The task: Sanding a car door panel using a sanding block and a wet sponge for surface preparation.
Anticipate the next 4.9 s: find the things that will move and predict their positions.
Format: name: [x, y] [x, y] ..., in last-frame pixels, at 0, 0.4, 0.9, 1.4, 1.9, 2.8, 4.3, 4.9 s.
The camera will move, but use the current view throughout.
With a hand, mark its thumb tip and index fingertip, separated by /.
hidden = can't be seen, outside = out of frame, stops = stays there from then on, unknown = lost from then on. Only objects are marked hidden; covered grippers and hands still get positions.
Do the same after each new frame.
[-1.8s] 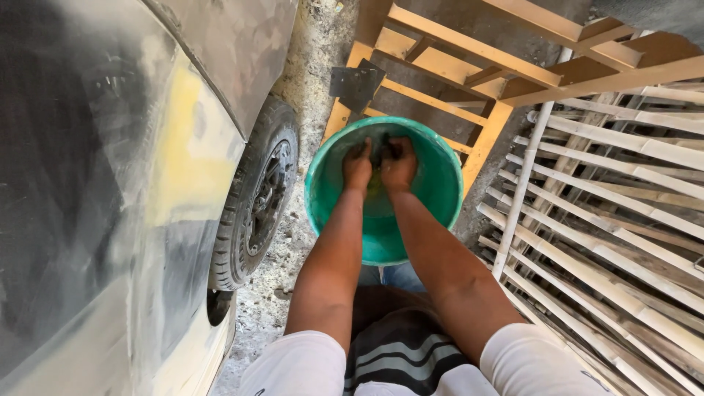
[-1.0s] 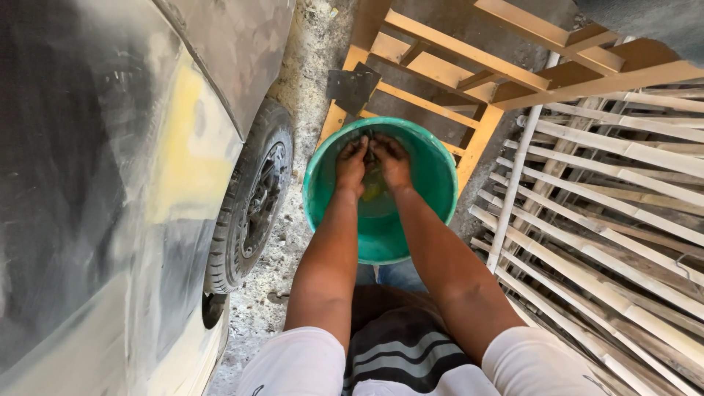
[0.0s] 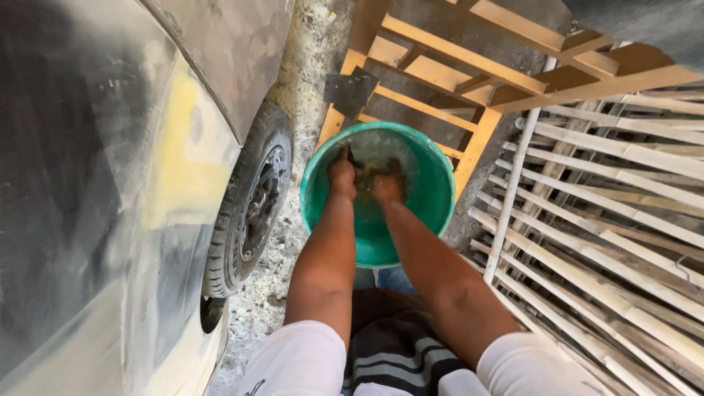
dark sanding block: [355, 163] [359, 152] [358, 157] [357, 161] hidden hidden outside outside
yellow and gray sponge cloth: [374, 179] [383, 172] [375, 154] [389, 163] [382, 190] [373, 256] outside outside
left hand: [345, 144]/[352, 148] [346, 149]/[358, 151] [363, 153]/[369, 150] [358, 162]/[361, 163] [364, 168]/[373, 168] [356, 250]/[349, 230] outside outside
right hand: [376, 165]/[378, 158] [391, 167]/[391, 158] [373, 147]/[380, 143] [389, 165]/[396, 151] [395, 175]/[387, 172] [372, 235]/[366, 226] outside outside

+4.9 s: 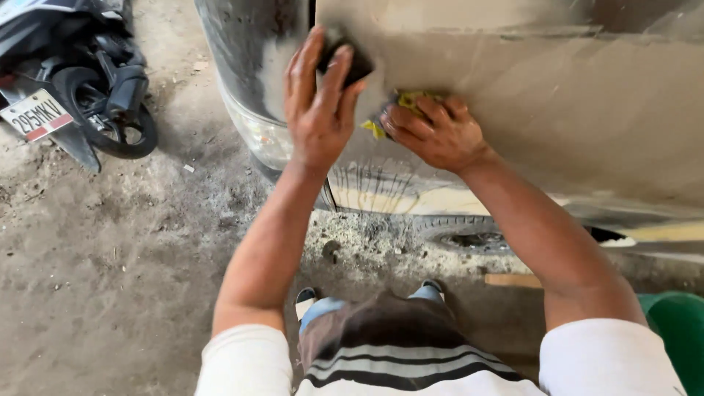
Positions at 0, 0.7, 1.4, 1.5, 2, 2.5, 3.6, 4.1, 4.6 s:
dark sanding block: [345, 63] [384, 31] [394, 85] [398, 17] [392, 90] [395, 114] [388, 59] [401, 76] [431, 26]
yellow and gray sponge cloth: [400, 112] [475, 30] [480, 27] [482, 30] [459, 71] [485, 49] [436, 97] [488, 46] outside
left hand: [366, 83]/[351, 50] [376, 62]/[390, 38] [394, 86]/[408, 72] [393, 56]/[406, 30] [393, 94]/[406, 72] [397, 110]/[413, 98] [391, 80]/[399, 57] [409, 79]/[412, 56] [443, 53]/[446, 16]
right hand: [404, 129]/[392, 118] [487, 23]/[481, 7] [471, 50]/[475, 17] [470, 52]/[477, 21] [448, 72]/[445, 68] [478, 64]/[476, 48] [431, 121]/[433, 88] unknown

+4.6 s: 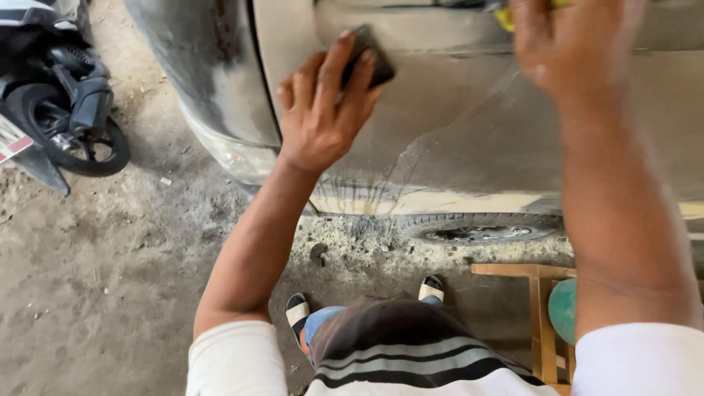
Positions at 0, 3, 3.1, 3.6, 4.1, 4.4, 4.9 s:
dark sanding block: [366, 59] [439, 43] [423, 54] [390, 67] [365, 67] [390, 64] [347, 85]
yellow and gray sponge cloth: [510, 13] [511, 8] outside [517, 5] outside outside outside
left hand: [382, 87]/[379, 50] [420, 72]/[432, 35] [414, 86]/[428, 46] [397, 98]/[402, 62] [370, 92]/[374, 59] [392, 85]/[407, 50] [362, 102]/[368, 68]
right hand: [534, 2]/[530, 6] [522, 12]/outside [524, 11]/outside [515, 9]/outside [512, 9]/outside [506, 8]/outside [499, 12]/outside

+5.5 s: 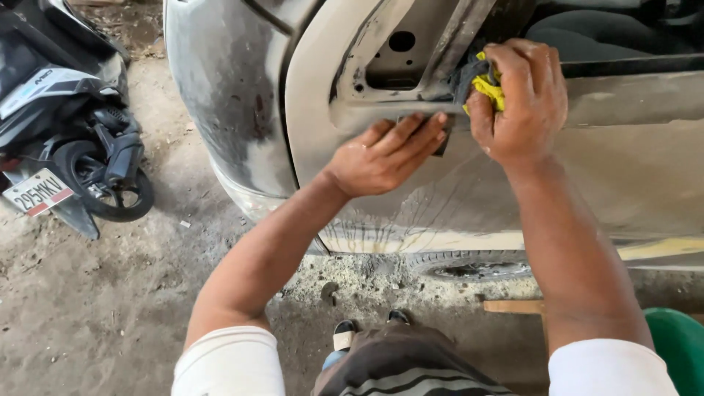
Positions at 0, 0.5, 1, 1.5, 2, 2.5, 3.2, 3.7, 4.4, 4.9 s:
dark sanding block: [425, 134] [404, 136] [364, 130] [387, 110] [436, 108] [426, 112] [409, 114] [423, 118] [390, 139] [376, 152]
yellow and gray sponge cloth: [479, 84] [480, 85] [479, 87] [480, 83] [479, 85] [480, 86] [470, 88] [463, 97] [391, 175] [375, 183]
left hand: [414, 152]/[435, 131] [398, 149]/[418, 136] [376, 147]/[388, 127] [398, 135]/[399, 112] [429, 131]/[436, 108] [424, 140]/[436, 113] [404, 130]/[414, 109] [419, 143]/[428, 118] [359, 147]/[368, 148] [393, 205]/[345, 141]
right hand: [480, 87]/[494, 53] [482, 92]/[494, 58] [482, 93]/[492, 59] [480, 93]/[493, 58] [476, 91]/[492, 58] [479, 92]/[490, 58] [470, 91]/[484, 60] [468, 101]/[478, 68] [388, 187]/[403, 117] [384, 183]/[388, 152]

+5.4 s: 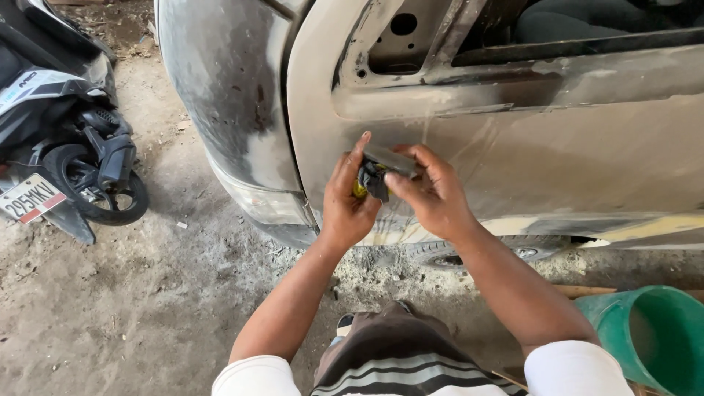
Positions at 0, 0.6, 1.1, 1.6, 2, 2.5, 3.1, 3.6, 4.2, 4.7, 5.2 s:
dark sanding block: [391, 161] [461, 114] [445, 115] [411, 120] [431, 119] [407, 115] [376, 121] [401, 120] [465, 120] [501, 103] [487, 104]
yellow and gray sponge cloth: [371, 180] [331, 156] [351, 39] [349, 39] [347, 40] [349, 39] [352, 41] [347, 40] [355, 45] [351, 45] [383, 110]
left hand: [374, 189]/[364, 132] [338, 157]/[317, 118] [341, 46]/outside [357, 43]/outside [354, 41]/outside [345, 47]/outside [354, 45]/outside [340, 48]/outside [357, 41]/outside [360, 44]/[325, 5] [392, 123]/[387, 84]
right hand: [388, 178]/[389, 163] [436, 135]/[457, 112] [422, 133]/[429, 113] [404, 141]/[398, 125] [420, 140]/[413, 119] [407, 136]/[395, 121] [384, 143]/[363, 125] [412, 144]/[387, 125] [454, 144]/[452, 124] [475, 119]/[479, 102] [473, 122]/[474, 103]

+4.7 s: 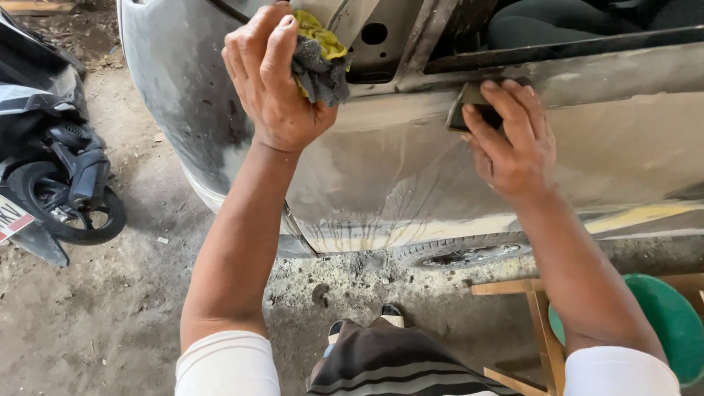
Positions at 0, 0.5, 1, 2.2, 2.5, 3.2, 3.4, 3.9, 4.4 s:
dark sanding block: [476, 109] [463, 110] [414, 111] [406, 130] [446, 124] [436, 107] [437, 109] [475, 100] [388, 132]
yellow and gray sponge cloth: [319, 61] [359, 121] [345, 124] [340, 130] stops
left hand: [329, 58]/[288, 22] [369, 133]/[360, 95] [364, 145]/[349, 120] [352, 148]/[341, 126] [351, 144]/[339, 124] [354, 146]/[344, 125] [353, 147]/[343, 125] [351, 148]/[343, 128] [356, 153]/[343, 126]
right hand: [452, 125]/[454, 108] [450, 128]/[449, 110] [397, 126]/[401, 107] [398, 143]/[407, 123] [421, 142]/[432, 119] [409, 122]/[424, 100] [415, 126]/[431, 102] [445, 116]/[470, 90] [383, 138]/[391, 119]

